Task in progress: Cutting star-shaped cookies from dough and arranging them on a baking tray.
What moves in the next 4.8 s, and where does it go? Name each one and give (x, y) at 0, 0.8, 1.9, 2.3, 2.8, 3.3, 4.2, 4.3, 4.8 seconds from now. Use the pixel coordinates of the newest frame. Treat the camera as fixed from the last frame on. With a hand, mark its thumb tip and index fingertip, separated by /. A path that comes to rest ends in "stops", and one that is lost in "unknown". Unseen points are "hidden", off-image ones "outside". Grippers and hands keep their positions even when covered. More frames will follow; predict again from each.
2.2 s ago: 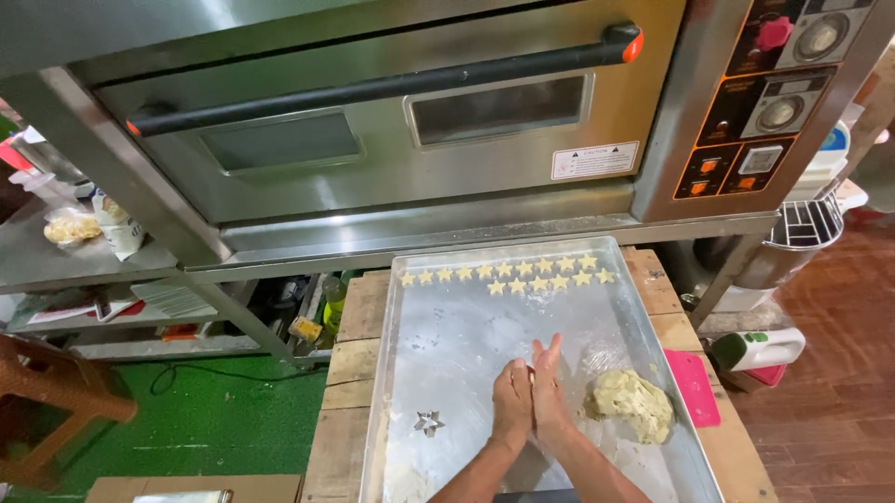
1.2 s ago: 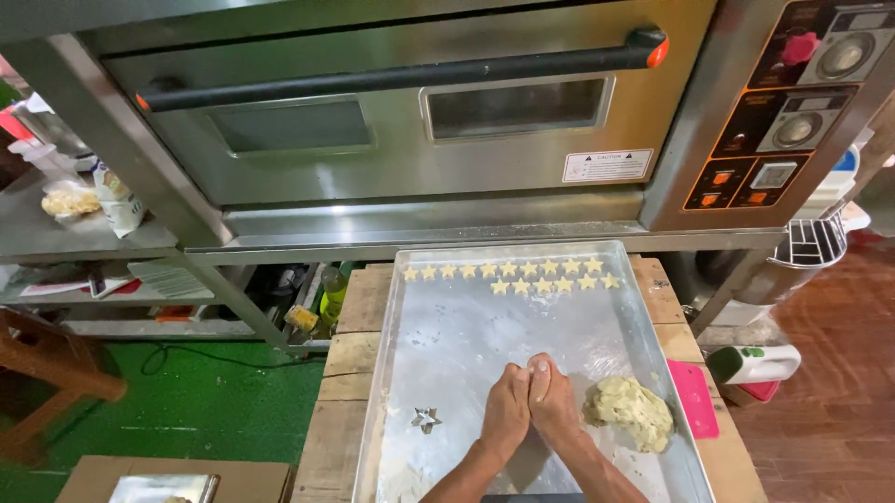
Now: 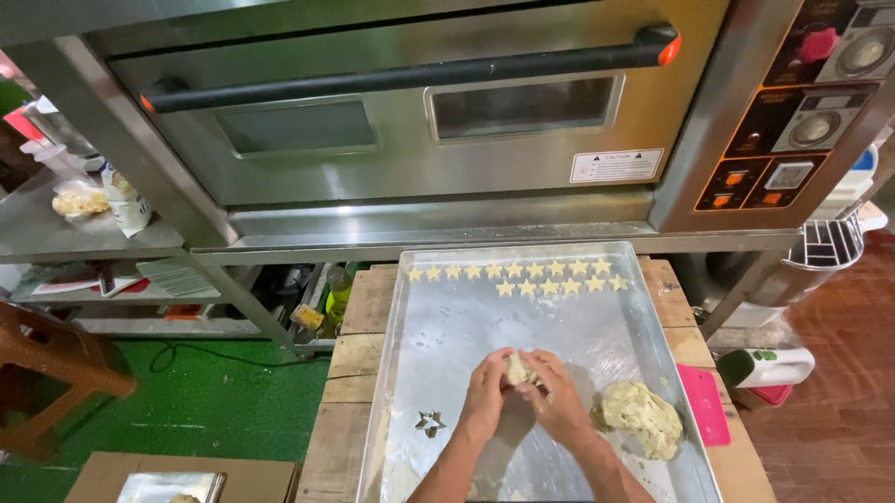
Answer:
small pale dough ball: (519, 370) (524, 372) (517, 379) (542, 378) (528, 383) (533, 356) stops
left hand: (498, 358)/(515, 351) (508, 357)/(523, 376) (501, 360)/(513, 363) (519, 372)/(534, 367) (514, 361)/(522, 389) (521, 360)/(517, 345) (519, 358)/(525, 350) (519, 359)/(523, 350) (522, 353)/(523, 343)
right hand: (521, 383)/(520, 356) (531, 370)/(535, 367) (513, 389)/(522, 354) (544, 376)/(541, 366) (542, 371)/(545, 391) (531, 365)/(540, 345) (525, 369)/(544, 337) (527, 367)/(542, 340) (529, 367)/(528, 367)

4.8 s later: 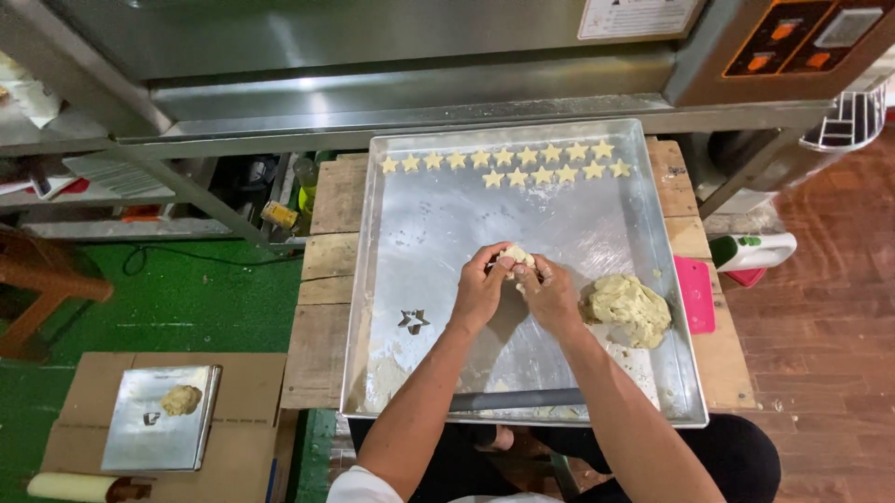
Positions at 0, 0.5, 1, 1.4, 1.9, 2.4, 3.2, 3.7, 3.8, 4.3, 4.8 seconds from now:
small pale dough ball: (517, 258) (533, 263) (528, 264) (515, 262) (512, 269) (510, 275) (522, 271) (495, 266) (491, 267) (499, 276) (499, 278)
left hand: (510, 255)/(511, 244) (530, 276)/(529, 267) (518, 257)/(519, 249) (502, 254)/(509, 251) (498, 253)/(502, 250) (490, 252)/(504, 276) (514, 254)/(516, 236) (485, 252)/(499, 253) (482, 250)/(494, 242) (491, 258)/(503, 274) (484, 251)/(505, 257)
right hand: (516, 268)/(515, 268) (531, 253)/(535, 242) (526, 258)/(536, 251) (506, 275)/(531, 243) (519, 268)/(520, 252) (508, 277)/(508, 267) (527, 262)/(531, 245) (497, 278)/(504, 248) (488, 288)/(500, 254) (499, 283)/(498, 263) (500, 278)/(501, 266)

